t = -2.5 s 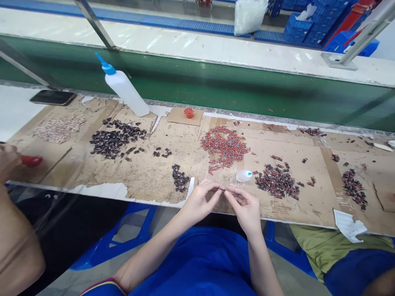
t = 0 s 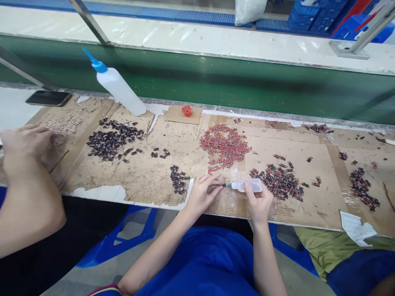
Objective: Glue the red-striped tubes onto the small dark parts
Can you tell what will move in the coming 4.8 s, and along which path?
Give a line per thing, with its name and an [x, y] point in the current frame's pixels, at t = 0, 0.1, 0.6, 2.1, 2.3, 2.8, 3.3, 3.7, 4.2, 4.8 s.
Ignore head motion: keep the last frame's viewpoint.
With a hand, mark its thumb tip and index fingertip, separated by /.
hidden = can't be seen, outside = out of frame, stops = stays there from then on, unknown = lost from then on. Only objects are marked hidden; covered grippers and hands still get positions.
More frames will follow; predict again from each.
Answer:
small glue bottle with teal tip: [249, 186] [248, 186] [248, 186] [245, 178] stops
left hand: [222, 187]/[224, 175] [221, 186]/[224, 174] [222, 186]/[222, 176] [207, 173]/[211, 176] [209, 173]/[212, 175] [227, 185]/[230, 189] [229, 192]/[231, 188] [221, 186]/[225, 187] [224, 190]/[226, 191] [225, 194]/[230, 193]
right hand: [244, 182]/[244, 185] [243, 182]/[243, 185] [244, 182]/[243, 184] [245, 194]/[266, 195] [236, 202]/[247, 202] [226, 198]/[232, 191] [235, 194]/[233, 191] [230, 191]/[228, 188] stops

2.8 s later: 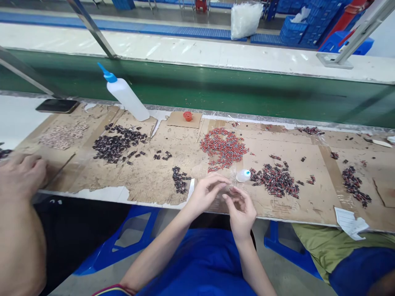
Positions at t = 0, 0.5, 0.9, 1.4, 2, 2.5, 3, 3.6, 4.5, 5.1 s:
small glue bottle with teal tip: [243, 176] [243, 176] [243, 176] [243, 176] [243, 176] [243, 176] [243, 176] [243, 176] [257, 185] [245, 186]
left hand: [226, 182]/[229, 186] [228, 188]/[230, 185] [220, 185]/[225, 186] [224, 188]/[226, 188] [225, 190]/[229, 190] [226, 192]/[231, 190] [224, 193]/[230, 191] [195, 178]/[201, 175] [220, 192]/[221, 186] [219, 188]/[220, 186]
right hand: [226, 195]/[231, 189] [234, 191]/[232, 189] [230, 189]/[227, 187] [228, 190]/[225, 188] [228, 191]/[228, 187] [230, 192]/[228, 188] [231, 193]/[226, 190] [256, 185]/[263, 177] [259, 184]/[254, 180] [242, 183]/[242, 185]

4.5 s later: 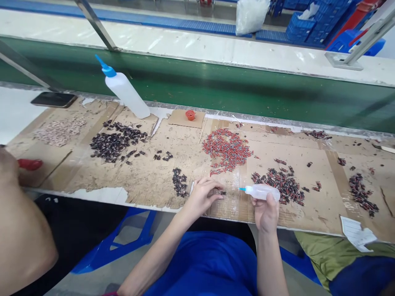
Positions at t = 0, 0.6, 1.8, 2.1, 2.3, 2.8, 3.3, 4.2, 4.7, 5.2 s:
small glue bottle with teal tip: [262, 192] [249, 193] [259, 192] [244, 181] [242, 178] stops
small dark part: [223, 192] [224, 192] [223, 191] [222, 190] [222, 190] [223, 191] [224, 191] [228, 197] [231, 199] [232, 200]
red-striped tube: hidden hidden hidden hidden hidden [227, 193] [233, 192] [230, 196] [233, 199] [234, 200]
left hand: [221, 196]/[224, 190] [221, 192]/[223, 190] [220, 193]/[221, 191] [211, 176]/[212, 175] [210, 173]/[210, 174] [222, 188]/[225, 194] [220, 190]/[225, 191] [227, 199]/[230, 198] [229, 203]/[233, 200] [231, 203]/[232, 199]
right hand: [264, 191]/[259, 186] [246, 189]/[245, 191] [254, 190]/[258, 189] [238, 184]/[253, 186] [236, 181]/[252, 182] [227, 198]/[228, 192] [235, 194]/[230, 190] [231, 198]/[228, 194] [234, 200]/[235, 196] [235, 203]/[235, 196]

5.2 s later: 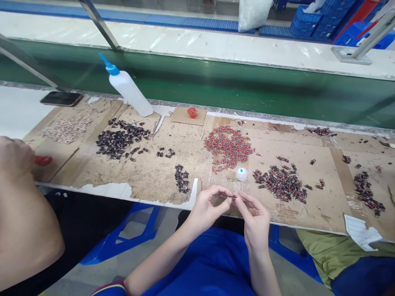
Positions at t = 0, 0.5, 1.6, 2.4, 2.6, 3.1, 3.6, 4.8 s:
small glue bottle with teal tip: [242, 174] [242, 174] [252, 185] [245, 184] [246, 183] [246, 183] [252, 179] [246, 177]
left hand: [233, 199]/[234, 196] [185, 170]/[190, 171] [218, 186]/[222, 181] [219, 184]/[221, 181] [219, 184]/[221, 182] [219, 184]/[221, 182] [214, 178]/[216, 175] [228, 196]/[232, 195]
right hand: [236, 199]/[237, 193] [250, 186]/[263, 172] [251, 183]/[251, 181] [242, 181]/[241, 183] [244, 181]/[243, 183] [243, 181]/[242, 183] [242, 182]/[257, 179] [232, 192]/[230, 190]

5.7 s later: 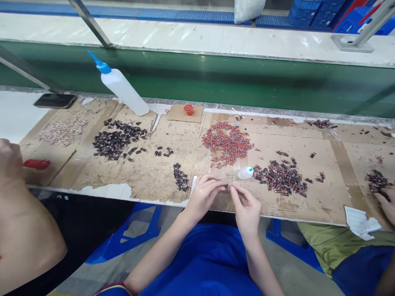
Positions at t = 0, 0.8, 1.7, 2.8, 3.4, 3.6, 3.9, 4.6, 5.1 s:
small glue bottle with teal tip: [246, 173] [246, 173] [246, 173] [260, 184] [251, 185] stops
left hand: [223, 187]/[227, 185] [226, 192]/[230, 190] [207, 180]/[209, 173] [225, 183]/[228, 183] [223, 184]/[226, 182] stops
right hand: [231, 189]/[229, 185] [231, 191]/[229, 191] [270, 186]/[272, 181] [256, 188]/[261, 182] [247, 181]/[247, 184] stops

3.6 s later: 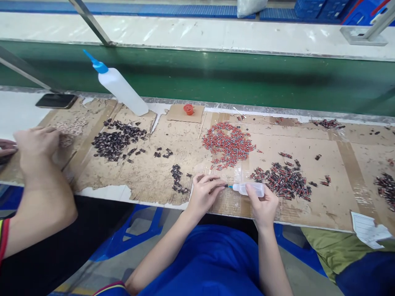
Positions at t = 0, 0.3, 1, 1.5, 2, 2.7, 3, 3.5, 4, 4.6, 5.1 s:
small glue bottle with teal tip: [250, 189] [252, 188] [251, 188] [251, 188] [261, 179] [248, 175] stops
small dark part: [226, 186] [226, 186] [225, 186] [226, 185] [224, 185] [224, 186] [226, 187] [228, 189] [229, 192] stops
red-striped tube: hidden hidden hidden hidden hidden [224, 178] [232, 188] [232, 189] [230, 192] stops
left hand: [222, 186]/[226, 185] [222, 186]/[225, 186] [222, 186]/[226, 186] [222, 185]/[226, 186] [220, 182]/[223, 181] [220, 179]/[223, 181] [228, 191]/[231, 187] [223, 188]/[228, 188] [226, 191]/[230, 192] [230, 195]/[234, 193] [229, 194]/[232, 194]
right hand: [247, 184]/[246, 187] [248, 184]/[247, 186] [248, 182]/[247, 184] [248, 183]/[246, 185] [255, 185]/[266, 183] [234, 193]/[247, 180] [234, 194]/[231, 190] [234, 190]/[231, 188] [231, 193]/[229, 191] [235, 196]/[230, 192] [234, 197]/[229, 193]

